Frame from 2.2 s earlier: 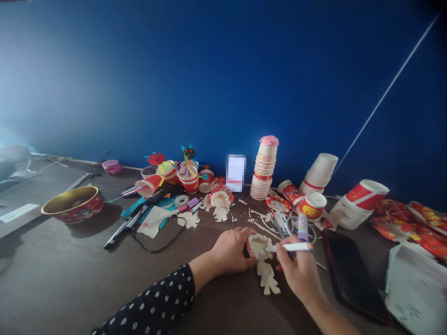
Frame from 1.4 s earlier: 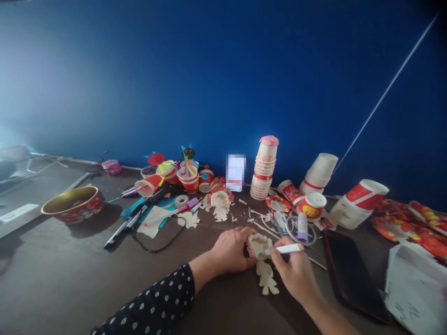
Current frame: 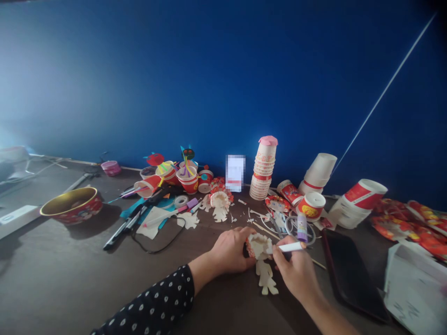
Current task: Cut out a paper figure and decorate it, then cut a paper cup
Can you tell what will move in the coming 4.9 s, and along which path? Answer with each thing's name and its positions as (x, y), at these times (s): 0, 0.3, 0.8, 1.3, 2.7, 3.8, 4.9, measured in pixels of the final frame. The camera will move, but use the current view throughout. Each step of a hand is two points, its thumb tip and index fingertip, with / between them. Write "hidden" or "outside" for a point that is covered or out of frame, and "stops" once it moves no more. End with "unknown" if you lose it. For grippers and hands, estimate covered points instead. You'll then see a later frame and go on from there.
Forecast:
white marker with orange ends: (288, 248) (287, 247) (294, 247) (288, 250) (287, 248) (297, 246) (291, 246)
left hand: (254, 261)/(256, 234) (254, 260)/(256, 234) (254, 260)/(257, 235) (254, 259)/(258, 234) (254, 259)/(257, 234) (244, 227)/(247, 230) (252, 227)/(253, 223)
right hand: (273, 245)/(277, 253) (273, 245)/(276, 253) (279, 242)/(281, 250) (273, 247)/(278, 256) (274, 244)/(277, 252) (285, 239)/(284, 241) (292, 243)/(287, 242)

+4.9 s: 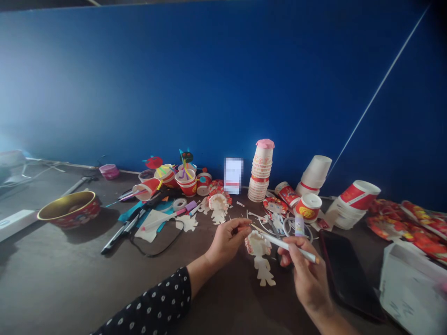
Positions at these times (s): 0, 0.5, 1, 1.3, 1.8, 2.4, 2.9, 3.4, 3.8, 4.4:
white marker with orange ends: (288, 247) (285, 248) (283, 248) (283, 249) (281, 243) (277, 246) (276, 246) (273, 247) (271, 247) (267, 244)
left hand: (249, 229)/(251, 225) (250, 225)/(250, 228) (253, 226)/(252, 234) (254, 227)/(252, 235) (258, 237)/(256, 236) (257, 235)/(258, 233) (257, 237)/(261, 237) (258, 232)/(258, 243) (249, 221)/(245, 245) (244, 218)/(241, 240)
right hand: (289, 244)/(284, 243) (286, 246)/(283, 246) (285, 247)/(282, 248) (284, 247)/(281, 248) (284, 244)/(281, 242) (274, 247)/(270, 241) (275, 244)/(274, 243) (272, 246)/(270, 245) (272, 250)/(267, 242) (270, 246)/(269, 242)

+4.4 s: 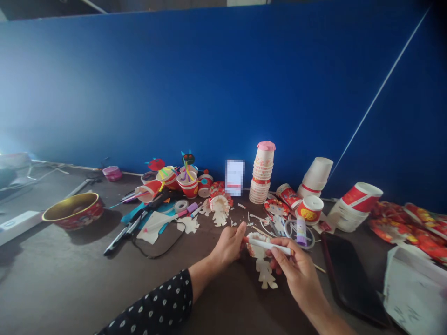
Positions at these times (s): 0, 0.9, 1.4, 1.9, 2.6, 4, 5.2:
white marker with orange ends: (269, 246) (270, 247) (284, 227) (281, 230) (280, 232) (267, 241) (267, 233)
cut-out paper figure: (263, 261) (263, 261) (263, 258) (254, 253) (222, 213) (220, 204) (220, 204)
left hand: (245, 220)/(243, 242) (245, 222)/(243, 245) (254, 237)/(244, 232) (243, 235)/(243, 239) (215, 206)/(213, 210) (236, 232)/(235, 218) (236, 225)/(235, 219)
right hand: (272, 248)/(270, 244) (273, 246)/(271, 249) (295, 235)/(290, 227) (292, 236)/(286, 230) (289, 236)/(283, 231) (268, 252)/(260, 239) (271, 251)/(264, 241)

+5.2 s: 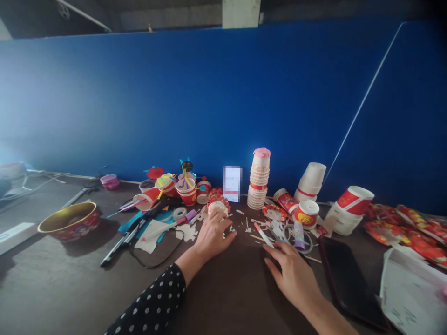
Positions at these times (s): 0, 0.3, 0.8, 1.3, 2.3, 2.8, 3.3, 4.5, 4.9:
left hand: (235, 232)/(233, 226) (235, 231)/(233, 227) (234, 230)/(233, 227) (234, 231)/(234, 228) (237, 228)/(238, 220) (253, 227)/(253, 214) (251, 230)/(253, 218) (252, 233)/(255, 223) (252, 235)/(256, 223)
right hand: (270, 256)/(263, 246) (291, 241)/(295, 226) (320, 242)/(338, 231) (320, 241)/(344, 225) (354, 226)/(375, 218) (363, 218)/(375, 211) (285, 183)/(295, 175) (254, 165)/(263, 162) (251, 166)/(264, 161)

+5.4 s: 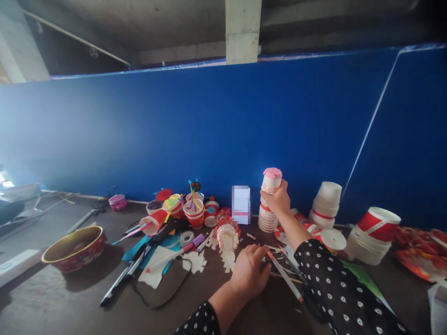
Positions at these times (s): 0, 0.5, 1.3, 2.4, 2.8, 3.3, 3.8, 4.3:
white paper cup with red print: (272, 183) (273, 185) (270, 182) (272, 179) (271, 175) (271, 176) (273, 171) (289, 161)
pink cup topper: (273, 173) (274, 173) (271, 172) (272, 168) (271, 164) (271, 165) (276, 160) (294, 149)
right hand: (263, 190)/(275, 180) (264, 189)/(278, 179) (262, 191)/(277, 180) (262, 187)/(279, 175) (262, 184)/(278, 175) (262, 183)/(277, 175) (264, 178)/(279, 171) (278, 171)/(296, 159)

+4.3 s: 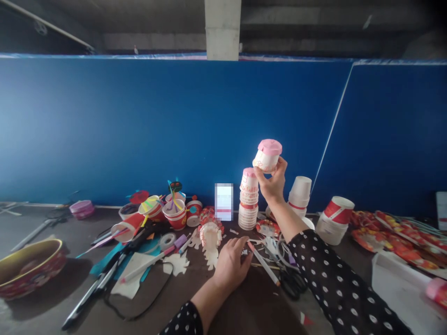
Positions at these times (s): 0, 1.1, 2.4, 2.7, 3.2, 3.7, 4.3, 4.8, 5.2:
white paper cup with red print: (266, 159) (261, 248) (247, 242) (245, 242) (242, 239) (242, 240) (239, 237) (241, 240) (243, 240)
pink cup topper: (270, 147) (269, 238) (289, 250) (285, 249) stops
black-handled scissors: (288, 274) (288, 274) (288, 274) (288, 274) (285, 274) (278, 264) (264, 265) (274, 251) (266, 257)
left hand: (249, 253)/(250, 238) (256, 267)/(252, 236) (248, 261)/(238, 234) (247, 261)/(237, 230) (243, 256)/(234, 227) (246, 258)/(235, 227) (244, 251)/(236, 229) stops
right hand: (256, 169)/(272, 157) (262, 257)/(269, 228) (296, 244)/(294, 235) (290, 249)/(288, 247) (293, 279)/(288, 269) (285, 267)/(281, 260) (264, 266)/(263, 263) (272, 254)/(272, 246) (259, 261)/(258, 255)

